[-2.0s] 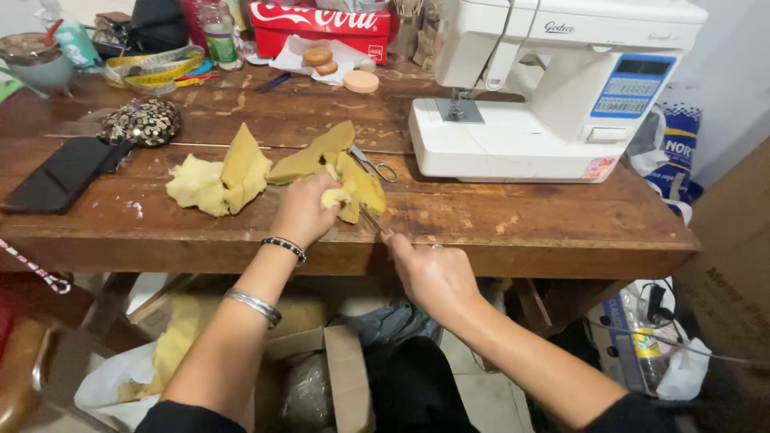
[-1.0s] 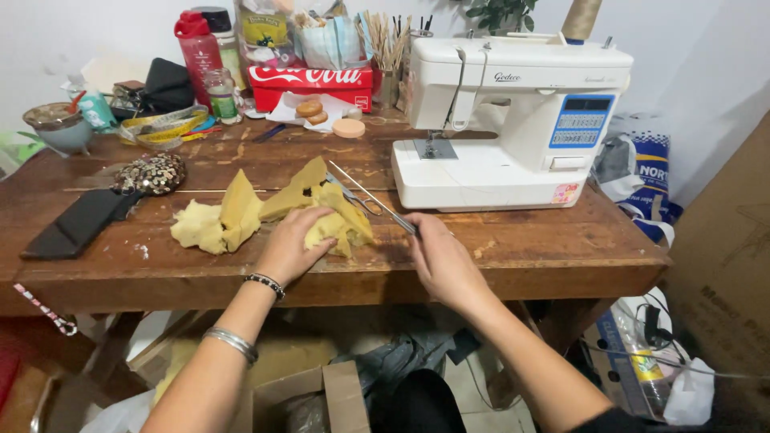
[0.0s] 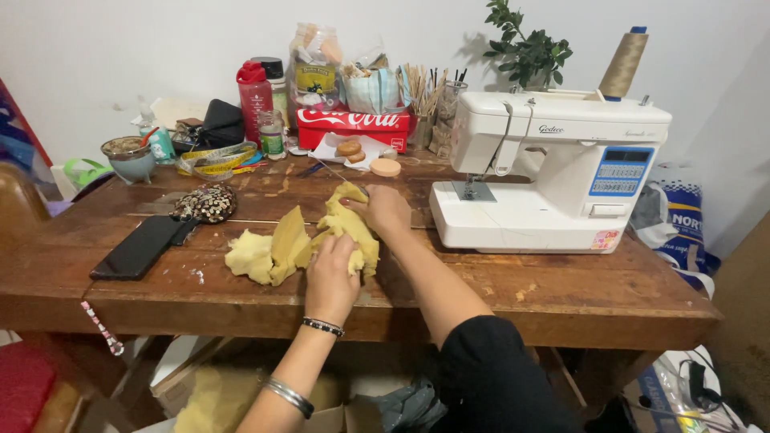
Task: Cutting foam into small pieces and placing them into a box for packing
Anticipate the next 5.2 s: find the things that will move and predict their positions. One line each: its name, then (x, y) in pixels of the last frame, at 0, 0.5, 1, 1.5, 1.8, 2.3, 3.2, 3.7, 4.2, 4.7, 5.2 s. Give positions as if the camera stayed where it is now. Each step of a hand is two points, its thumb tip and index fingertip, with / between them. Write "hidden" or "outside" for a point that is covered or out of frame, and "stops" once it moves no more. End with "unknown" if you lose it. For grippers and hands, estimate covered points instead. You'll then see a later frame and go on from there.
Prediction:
knife with grey handle: (343, 179) (375, 157) (401, 183) (393, 243) (381, 271) (357, 262) (382, 285) (383, 286) (380, 286) (378, 286) (442, 261)
pale yellow ragged foam piece: (346, 238) (328, 249) (342, 243) (362, 260) (359, 259) (345, 249) (358, 263) (359, 264) (357, 263) (349, 258) (351, 255)
thick yellow foam strip: (349, 195) (377, 175) (388, 205) stops
left hand: (352, 272)/(355, 250) (328, 275)/(322, 245) (361, 268)/(336, 221) (359, 278)/(364, 264) (353, 276)/(351, 260) (348, 280)/(352, 268) (343, 279)/(350, 270) (344, 282)/(351, 272) (342, 280)/(350, 272) (340, 282)/(348, 275) (348, 287)/(348, 253)
right hand: (347, 204)/(364, 204) (373, 188)/(396, 184) (413, 205)/(411, 189) (419, 284)/(406, 254) (404, 295)/(394, 286) (372, 275)/(363, 266) (406, 313)/(405, 307) (406, 314)/(403, 306) (400, 310)/(399, 305) (397, 298)/(396, 294) (463, 278)/(454, 263)

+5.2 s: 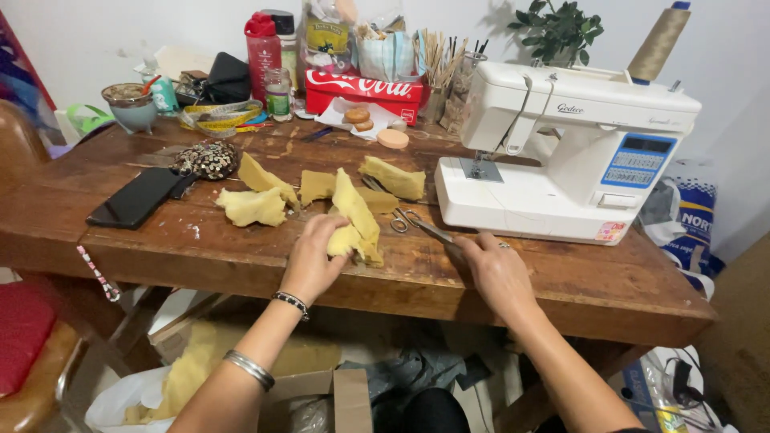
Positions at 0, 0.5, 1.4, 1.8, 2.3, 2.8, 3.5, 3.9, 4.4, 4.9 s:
metal scissors: (397, 213) (397, 213) (397, 213) (397, 213) (397, 213) (397, 213) (397, 213) (395, 221) (394, 210) (386, 152)
pale yellow ragged foam piece: (351, 223) (346, 184) (309, 413) outside outside (331, 375) (313, 395) (283, 405) (288, 412) (294, 419)
left hand: (346, 254)/(348, 220) (364, 215)/(310, 170) (314, 428)/(301, 428) outside outside outside/(222, 402) (303, 421)/(294, 405) (306, 398)/(296, 343) unknown
right hand: (463, 256)/(455, 240) (343, 190)/(362, 168) (294, 407)/(310, 408) (308, 403)/(316, 420) (323, 371)/(324, 388) (336, 366)/(336, 358) (332, 360)/(322, 338) (406, 225)/(400, 214) (390, 234)/(406, 208) (392, 166)/(420, 182)

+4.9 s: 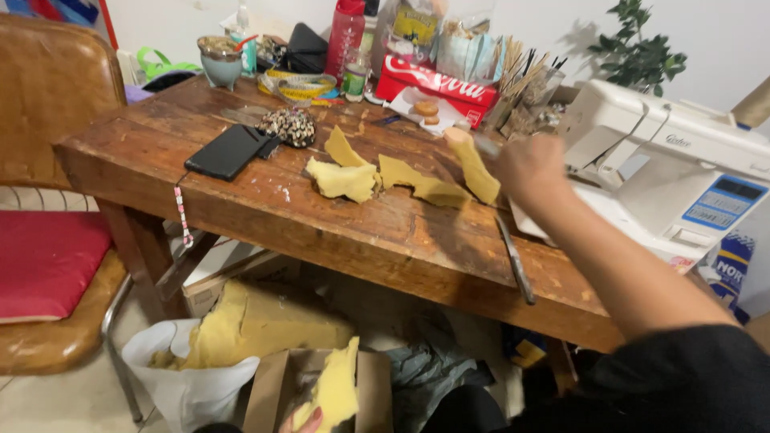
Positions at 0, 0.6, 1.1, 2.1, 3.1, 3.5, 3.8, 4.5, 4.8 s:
metal scissors: (488, 147) (416, 376) (363, 420) (361, 410) (349, 416) (345, 430) (345, 425) (351, 415) (348, 425)
pale yellow ragged foam piece: (334, 390) (285, 385) (305, 407) (317, 420) (308, 430) outside (308, 428) (300, 412) (307, 427)
left hand: (319, 408)/(314, 403) (271, 389)/(273, 387) (297, 409)/(289, 412) (306, 420)/(301, 418) (300, 431)/(288, 426) outside/(282, 429) (289, 429)/(282, 424) (280, 415)/(273, 408) (288, 428)/(284, 421)
right hand: (493, 162)/(522, 182) (411, 422)/(415, 411) outside outside outside outside outside outside outside

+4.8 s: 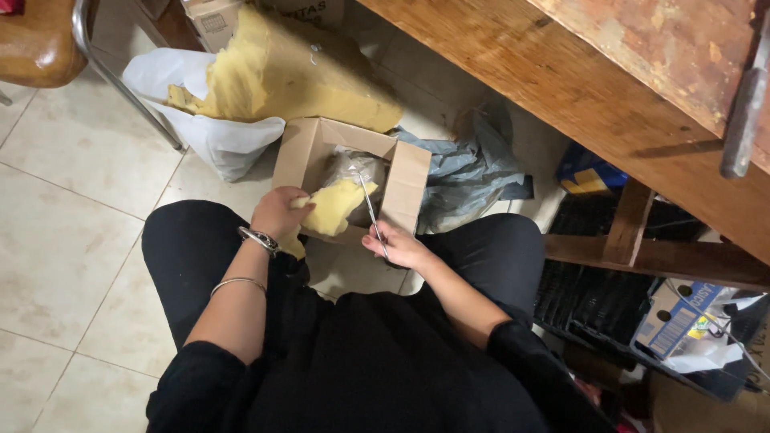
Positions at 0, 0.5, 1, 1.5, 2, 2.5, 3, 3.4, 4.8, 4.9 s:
left hand: (312, 203)/(309, 194) (310, 205)/(307, 196) (305, 203)/(302, 196) (315, 208)/(313, 198) (311, 200)/(310, 191) (308, 204)/(311, 195) (308, 202)/(325, 199) (299, 205)/(316, 197) stops
right hand: (362, 239)/(371, 241) (360, 241)/(373, 244) (365, 235)/(372, 243) (355, 241)/(367, 246) (362, 250)/(377, 245) (353, 255)/(371, 252) (361, 261)/(379, 247) (358, 257)/(375, 250) (357, 248)/(363, 246) (357, 245)/(367, 248)

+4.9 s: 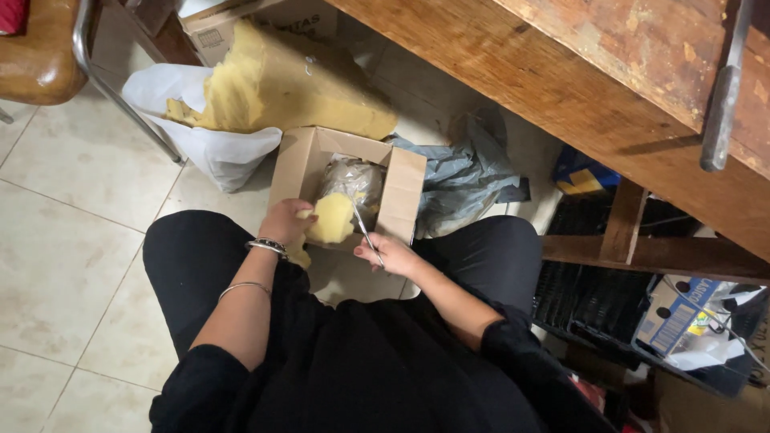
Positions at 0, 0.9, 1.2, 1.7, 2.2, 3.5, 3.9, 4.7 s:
metal scissors: (365, 232) (361, 232) (369, 220) (388, 226) (383, 239) (353, 226) (354, 230) (376, 199)
pale yellow ragged foam piece: (330, 219) (326, 220) (328, 213) (359, 226) (327, 211) (332, 211) (325, 212) (351, 220)
left hand: (315, 216)/(314, 207) (313, 215)/(311, 207) (310, 209)/(307, 201) (363, 239)/(335, 211) (324, 213)/(315, 201) (334, 212)/(326, 202) (321, 209)/(312, 202) (356, 236)/(347, 207)
right hand: (353, 250)/(363, 254) (352, 256)/(372, 255) (359, 241)/(365, 243) (376, 239)/(378, 219) (368, 269)/(383, 246) (346, 255)/(365, 249) (348, 257)/(364, 257) (365, 231)/(366, 208)

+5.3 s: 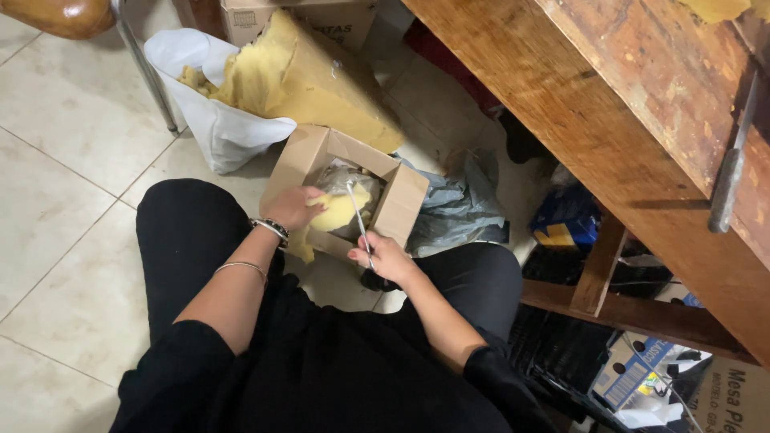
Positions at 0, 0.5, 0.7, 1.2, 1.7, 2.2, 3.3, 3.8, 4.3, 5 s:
pale yellow ragged foam piece: (333, 210) (327, 210) (332, 216) (323, 216) (330, 224) (321, 221) (326, 226) (325, 224) (324, 219) (324, 217)
left hand: (324, 202)/(324, 194) (319, 204)/(322, 193) (325, 208)/(330, 198) (316, 208)/(319, 198) (335, 212)/(329, 204) (319, 211)/(317, 200) (333, 215)/(335, 201) (330, 214)/(329, 204) (328, 204)/(324, 195) (325, 203)/(321, 194)
right hand: (350, 252)/(362, 250) (350, 265)/(363, 254) (345, 266)/(367, 255) (345, 265)/(364, 265) (343, 263)/(366, 253) (344, 262)/(364, 264) (346, 272)/(359, 256) (346, 266)/(364, 262) (352, 265)/(363, 254) (348, 257)/(362, 256)

